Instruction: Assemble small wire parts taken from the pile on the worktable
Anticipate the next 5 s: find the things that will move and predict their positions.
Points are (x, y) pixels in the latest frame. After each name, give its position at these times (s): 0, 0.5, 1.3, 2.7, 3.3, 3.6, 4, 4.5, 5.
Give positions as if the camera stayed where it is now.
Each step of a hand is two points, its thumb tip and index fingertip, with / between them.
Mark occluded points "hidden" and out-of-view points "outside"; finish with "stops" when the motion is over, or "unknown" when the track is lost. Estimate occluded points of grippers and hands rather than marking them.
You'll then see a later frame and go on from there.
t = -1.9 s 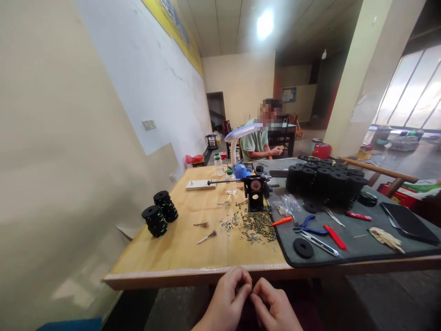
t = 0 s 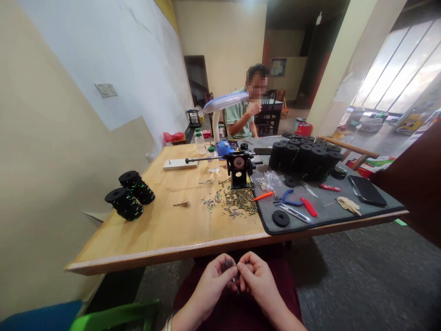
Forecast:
dark wire bundle with white stem: (231, 272) (230, 270) (227, 268) (226, 267) (231, 269) (233, 270) (230, 268) (228, 270) (221, 269)
left hand: (240, 266)/(235, 268) (237, 263)/(232, 267) (235, 265)/(232, 267) (235, 264)/(232, 267) (236, 267)/(237, 272) (238, 270)/(240, 276) (239, 266)/(237, 271) (239, 272)/(237, 275) (234, 261)/(235, 263)
right hand: (236, 260)/(240, 268) (234, 265)/(240, 279) (235, 267)/(240, 277) (237, 269)/(241, 278) (239, 261)/(242, 273) (240, 260)/(242, 268) (244, 257)/(247, 269) (241, 259)/(245, 272) (236, 277)/(242, 282)

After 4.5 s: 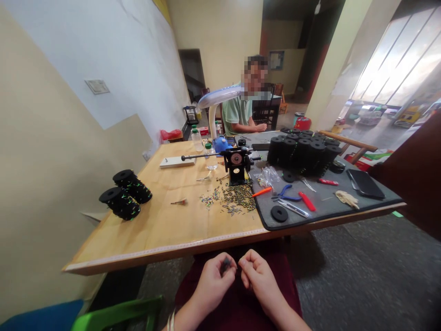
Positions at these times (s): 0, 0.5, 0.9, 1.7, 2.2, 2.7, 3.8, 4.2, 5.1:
dark wire bundle with white stem: (226, 267) (220, 266) (206, 261) (211, 262) (214, 262) (219, 259) (231, 270) stops
left hand: (237, 268)/(236, 272) (232, 258)/(233, 260) (220, 254)/(221, 254) (229, 255)/(228, 257) (233, 252)/(229, 260) (233, 259)/(232, 262) (241, 264)/(232, 267) (241, 267)/(231, 271) (242, 262)/(234, 266)
right hand: (239, 256)/(244, 268) (235, 273)/(241, 278) (242, 265)/(246, 270) (239, 263)/(243, 271) (237, 266)/(242, 276) (230, 261)/(237, 271) (236, 259)/(240, 266) (234, 260)/(238, 268) (239, 255)/(243, 263)

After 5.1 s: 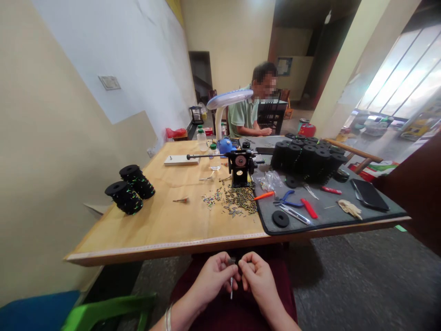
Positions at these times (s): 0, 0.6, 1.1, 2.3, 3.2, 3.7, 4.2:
dark wire bundle with white stem: (232, 271) (232, 272) (230, 269) (225, 262) (228, 266) stops
left hand: (242, 265)/(233, 268) (242, 267)/(233, 272) (238, 266)/(237, 263) (235, 258)/(230, 262) (238, 264)/(233, 272) (236, 261)/(231, 264) (234, 271)/(234, 273)
right hand: (238, 257)/(242, 266) (236, 259)/(239, 267) (238, 258)/(241, 267) (234, 264)/(238, 277) (237, 259)/(238, 267) (242, 256)/(245, 269) (240, 259)/(244, 271)

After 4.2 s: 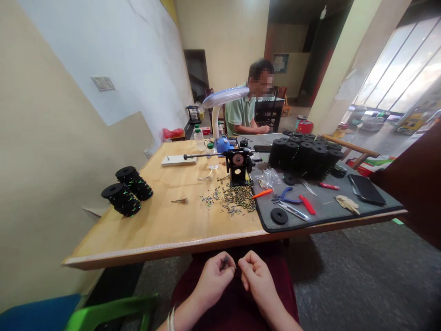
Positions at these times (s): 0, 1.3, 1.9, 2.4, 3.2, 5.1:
dark wire bundle with white stem: (225, 266) (215, 263) (225, 249) (238, 255) (231, 264) hidden
left hand: (234, 269)/(234, 271) (233, 263)/(233, 262) (240, 245)/(239, 252) (256, 261)/(255, 262) (246, 270)/(247, 270) (226, 172)/(224, 169)
right hand: (239, 257)/(244, 269) (237, 261)/(242, 270) (237, 250)/(240, 256) (255, 231)/(257, 236) (261, 228)/(262, 230) unknown

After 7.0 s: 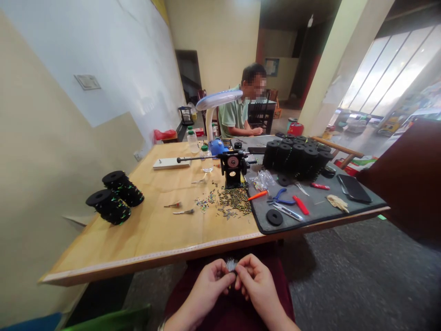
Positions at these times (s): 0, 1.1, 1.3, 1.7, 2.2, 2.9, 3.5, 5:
silver wire bundle: (231, 266) (220, 263) (220, 263) (220, 262) (221, 263) (222, 263) (225, 267) (221, 269)
left hand: (240, 273)/(231, 278) (235, 266)/(230, 269) (234, 265)/(228, 269) (233, 266)/(227, 271) (234, 267)/(229, 271) (233, 267)/(227, 272) (239, 272)/(233, 278) (235, 272)/(231, 280)
right hand: (235, 262)/(238, 272) (235, 267)/(240, 280) (233, 269)/(238, 281) (230, 274)/(234, 283) (232, 272)/(236, 283) (230, 273)/(234, 283) (234, 264)/(236, 274) (233, 275)/(237, 283)

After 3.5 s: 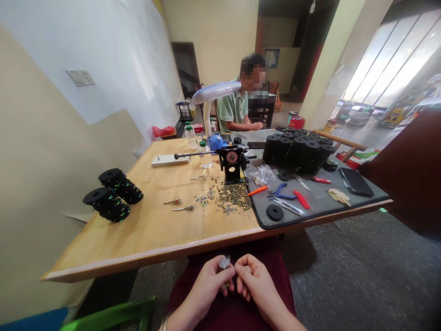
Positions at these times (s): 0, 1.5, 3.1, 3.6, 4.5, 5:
silver wire bundle: (225, 263) (221, 264) (209, 188) (212, 184) (217, 175) (217, 175)
left hand: (239, 267)/(233, 273) (235, 268)/(231, 275) (215, 192)/(212, 193) (223, 171)/(221, 168) (248, 249)/(246, 256) (241, 248)/(238, 257)
right hand: (234, 260)/(237, 269) (233, 271)/(237, 278) unknown

